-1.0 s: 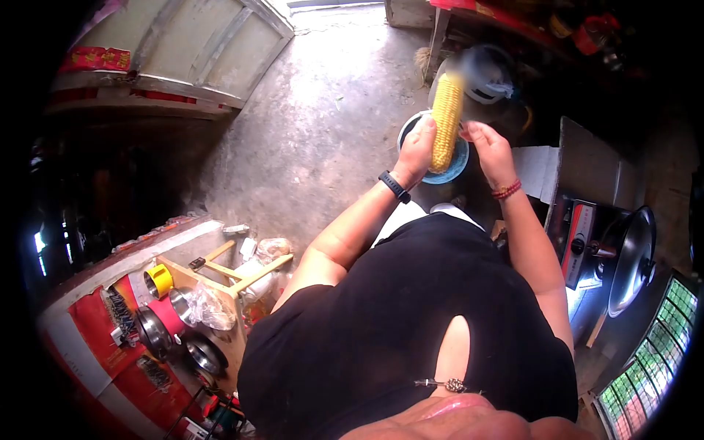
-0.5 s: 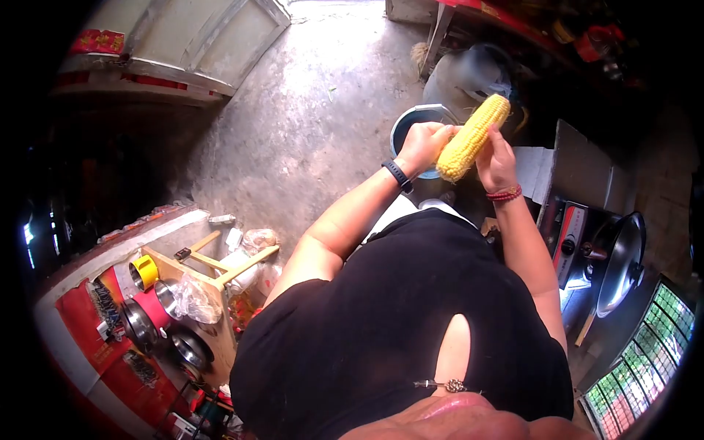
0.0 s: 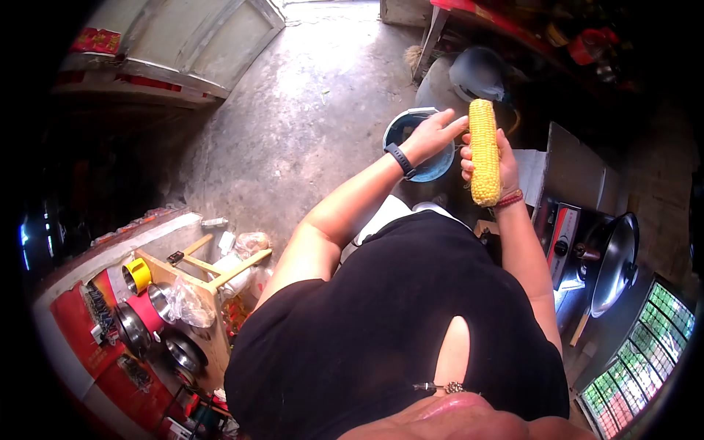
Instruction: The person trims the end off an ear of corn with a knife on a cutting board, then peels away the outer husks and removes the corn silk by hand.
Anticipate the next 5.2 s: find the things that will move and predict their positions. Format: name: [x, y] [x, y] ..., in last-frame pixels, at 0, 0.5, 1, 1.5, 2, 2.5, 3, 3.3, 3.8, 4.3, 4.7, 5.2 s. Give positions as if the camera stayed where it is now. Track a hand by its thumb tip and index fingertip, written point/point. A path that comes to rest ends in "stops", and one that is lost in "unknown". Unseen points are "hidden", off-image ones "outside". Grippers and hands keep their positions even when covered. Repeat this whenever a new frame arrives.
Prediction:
husked yellow ear of corn: [484, 153] [468, 142] [432, 87] [444, 92] [404, 82] [426, 120] [446, 131] [466, 136] [438, 153] [457, 199] [467, 219] [445, 218]
left hand: [465, 132]/[457, 123] [482, 110]/[470, 100] [421, 47]/[400, 44] [422, 50]/[430, 55] [374, 49]/[371, 45] [418, 83]/[412, 84] [460, 133]/[461, 130] [423, 151]/[425, 126] [449, 166]/[456, 139] [456, 215]/[472, 184] [465, 229]/[481, 212] [444, 215]/[463, 197]
right hand: [501, 130]/[466, 137] [456, 152]/[458, 147] [468, 158]/[481, 162] [468, 136]/[455, 113] [462, 147]/[462, 136] [428, 153]/[446, 131] [453, 150]/[446, 154] [456, 162]/[473, 155] [455, 170]/[461, 154] [496, 189]/[488, 191] [488, 198]/[480, 197] [524, 173]/[514, 178]

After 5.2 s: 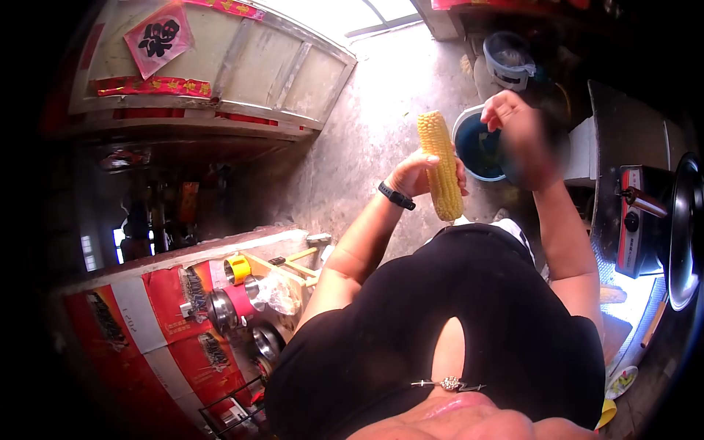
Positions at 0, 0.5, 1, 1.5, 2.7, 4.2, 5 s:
husked yellow ear of corn: [440, 165] [445, 168] [457, 170] [460, 176] [454, 176] [459, 169] [432, 176]
left hand: [432, 159]/[459, 147] [451, 174]/[463, 160] [463, 179]/[474, 160] [465, 179]/[474, 165] [463, 177]/[470, 160] [438, 143]/[470, 151] [427, 158]/[436, 158]
right hand: [494, 103]/[488, 112] [466, 125]/[470, 132] [468, 148]/[475, 156] [479, 157]/[486, 163] [494, 135]/[493, 137] [467, 166]/[476, 173] [490, 139]/[492, 148]

